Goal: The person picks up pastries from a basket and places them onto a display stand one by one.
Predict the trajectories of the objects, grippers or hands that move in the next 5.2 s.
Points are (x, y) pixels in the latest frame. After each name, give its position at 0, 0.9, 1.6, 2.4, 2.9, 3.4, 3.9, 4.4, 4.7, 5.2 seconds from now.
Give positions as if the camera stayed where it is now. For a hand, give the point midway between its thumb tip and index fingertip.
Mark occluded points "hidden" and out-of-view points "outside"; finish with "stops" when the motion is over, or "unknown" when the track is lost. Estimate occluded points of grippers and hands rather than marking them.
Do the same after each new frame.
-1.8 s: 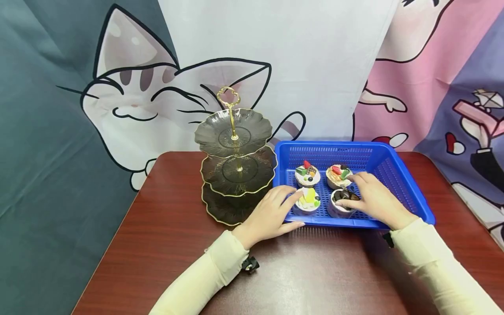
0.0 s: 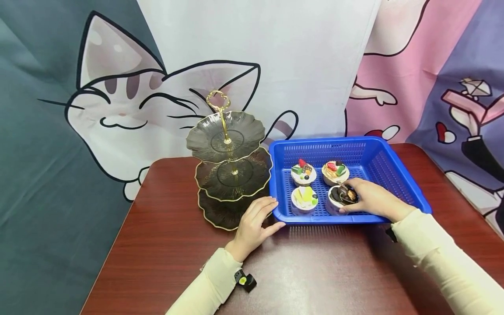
chocolate-topped dessert cup: (341, 199) (342, 198) (342, 188) (326, 170) (312, 141) (291, 106) (262, 102) (240, 104) (233, 106) (228, 109)
right hand: (342, 199) (344, 195) (344, 187) (329, 167) (316, 137) (293, 102) (264, 97) (240, 102) (236, 106) (233, 109)

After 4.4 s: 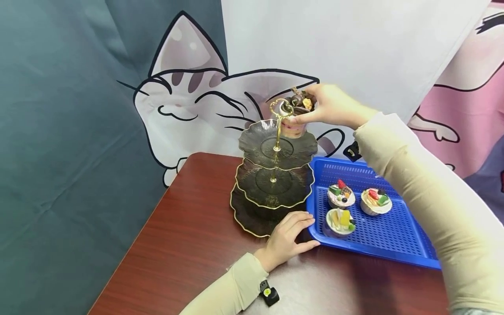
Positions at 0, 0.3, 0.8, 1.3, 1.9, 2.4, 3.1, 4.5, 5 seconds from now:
chocolate-topped dessert cup: (297, 115) (290, 116) (284, 118) (283, 120) stops
right hand: (296, 113) (291, 116) (288, 118) (286, 121) (288, 115) (310, 115) (329, 138) (337, 192) (344, 203)

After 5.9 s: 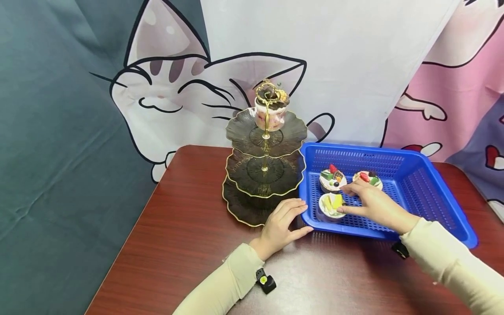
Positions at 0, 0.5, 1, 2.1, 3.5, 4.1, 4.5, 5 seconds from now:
yellow fruit-topped dessert cup: (332, 207) (332, 207) (333, 206) (338, 206) (348, 195) (350, 160) (337, 141) (315, 125)
right hand: (340, 202) (335, 205) (334, 207) (342, 204) (353, 192) (360, 157) (346, 138) (322, 119)

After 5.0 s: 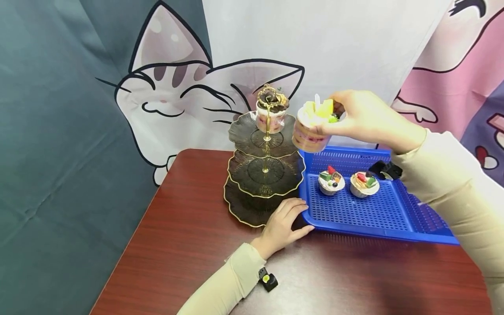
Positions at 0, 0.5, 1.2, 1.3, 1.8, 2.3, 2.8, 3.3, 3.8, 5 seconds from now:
yellow fruit-topped dessert cup: (314, 127) (293, 126) (280, 130) (279, 130) (279, 131) stops
right hand: (321, 121) (300, 123) (287, 129) (285, 129) (286, 130) (284, 129) (286, 126) (297, 127) (308, 132) (328, 157)

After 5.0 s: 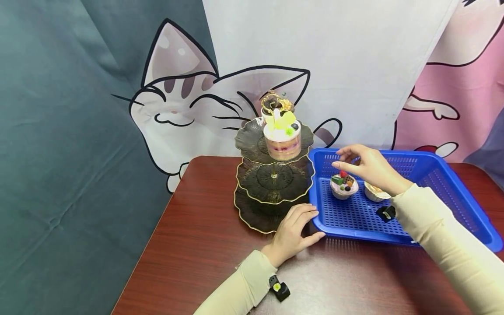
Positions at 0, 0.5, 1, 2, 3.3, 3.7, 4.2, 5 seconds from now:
cream tart with strawberry and blueberry: (343, 186) (343, 186) (343, 186) (343, 186) (343, 184) (344, 183) (348, 175) (351, 169)
right hand: (337, 160) (345, 167) (348, 173) (346, 180) (345, 186) (347, 183) (350, 175) (354, 168)

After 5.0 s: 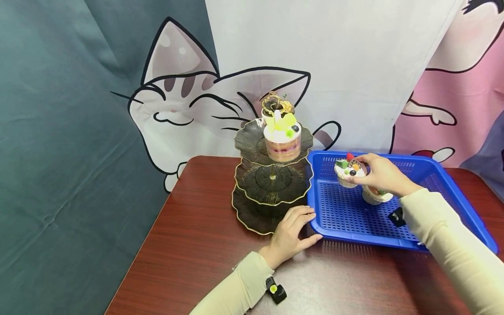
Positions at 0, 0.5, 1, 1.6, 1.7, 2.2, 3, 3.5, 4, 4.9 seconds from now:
cream tart with strawberry and blueberry: (350, 171) (345, 168) (338, 168) (328, 167) (325, 168) (308, 173) (284, 181) (271, 183) (268, 181) (269, 180)
right hand: (352, 170) (347, 167) (340, 167) (330, 166) (327, 166) (310, 169) (283, 181) (270, 183) stops

